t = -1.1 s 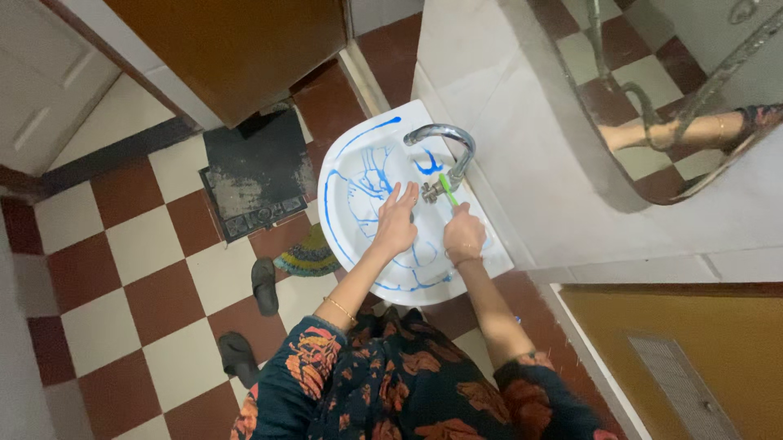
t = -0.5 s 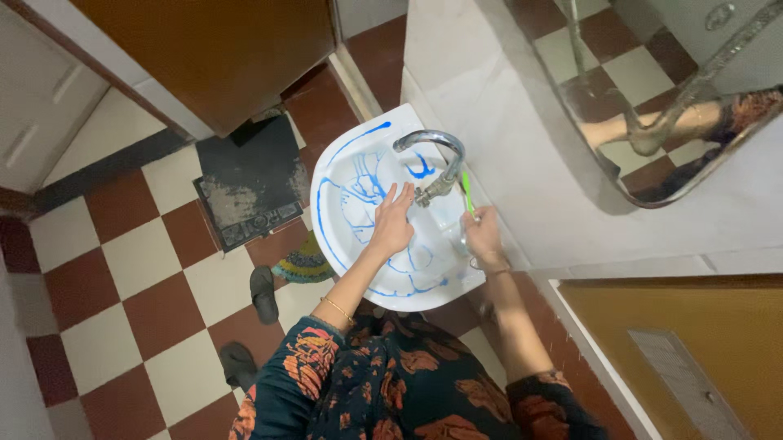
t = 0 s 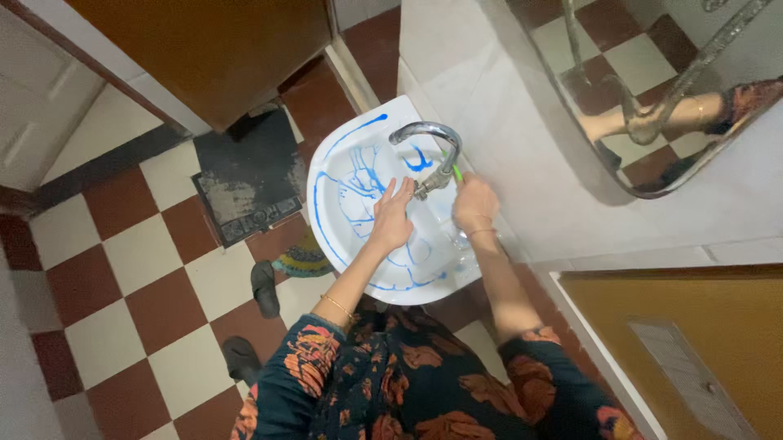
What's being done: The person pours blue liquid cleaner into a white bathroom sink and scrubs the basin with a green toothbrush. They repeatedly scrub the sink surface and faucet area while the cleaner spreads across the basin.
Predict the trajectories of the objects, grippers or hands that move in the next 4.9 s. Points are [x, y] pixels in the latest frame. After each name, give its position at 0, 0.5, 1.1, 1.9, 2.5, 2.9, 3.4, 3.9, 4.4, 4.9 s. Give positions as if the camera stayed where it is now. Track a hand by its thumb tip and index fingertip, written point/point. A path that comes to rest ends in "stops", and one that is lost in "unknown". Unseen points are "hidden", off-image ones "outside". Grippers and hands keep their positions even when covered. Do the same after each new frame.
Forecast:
green toothbrush: [459, 178] [458, 194] [453, 191] [452, 202] [452, 195] [450, 193] [457, 200] [453, 191] [460, 187] [457, 172]
right hand: [461, 182]/[462, 185] [460, 208]/[461, 211] [467, 207]/[466, 197] [458, 218]/[462, 208] [447, 196]/[448, 185] [448, 195]/[445, 183] [459, 216]/[457, 213] [468, 202]/[471, 197] [473, 193]/[474, 188] [475, 192]/[476, 185]

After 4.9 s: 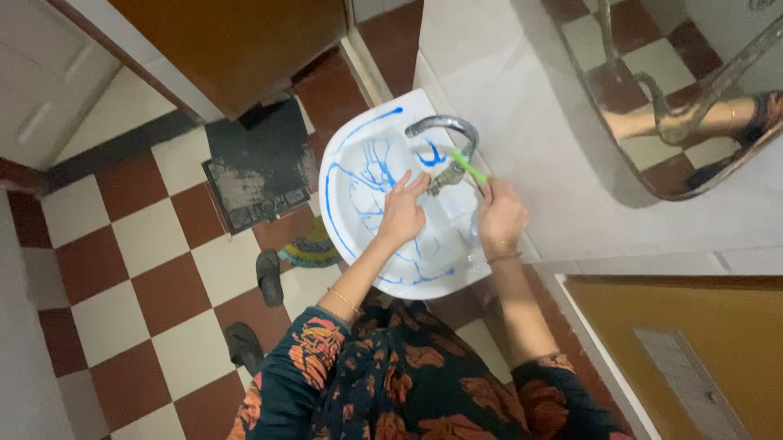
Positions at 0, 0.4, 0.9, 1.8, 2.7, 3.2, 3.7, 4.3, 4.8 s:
green toothbrush: [471, 170] [466, 172] [462, 177] [435, 180] [434, 163] [434, 166] [470, 172] [468, 181] [470, 192]
left hand: [416, 213]/[426, 177] [416, 214]/[425, 177] [420, 212]/[430, 176] [388, 186]/[402, 152] [370, 201]/[363, 148] [371, 200]/[372, 152] [399, 184]/[400, 149] [410, 177]/[401, 148] [423, 154]/[423, 138]
right hand: [488, 190]/[490, 184] [474, 188]/[479, 183] [461, 187]/[459, 198] [432, 173]/[425, 174] [436, 156]/[428, 155] [433, 161]/[426, 159] [469, 180]/[458, 188] [466, 184]/[458, 193] [463, 204]/[453, 213]

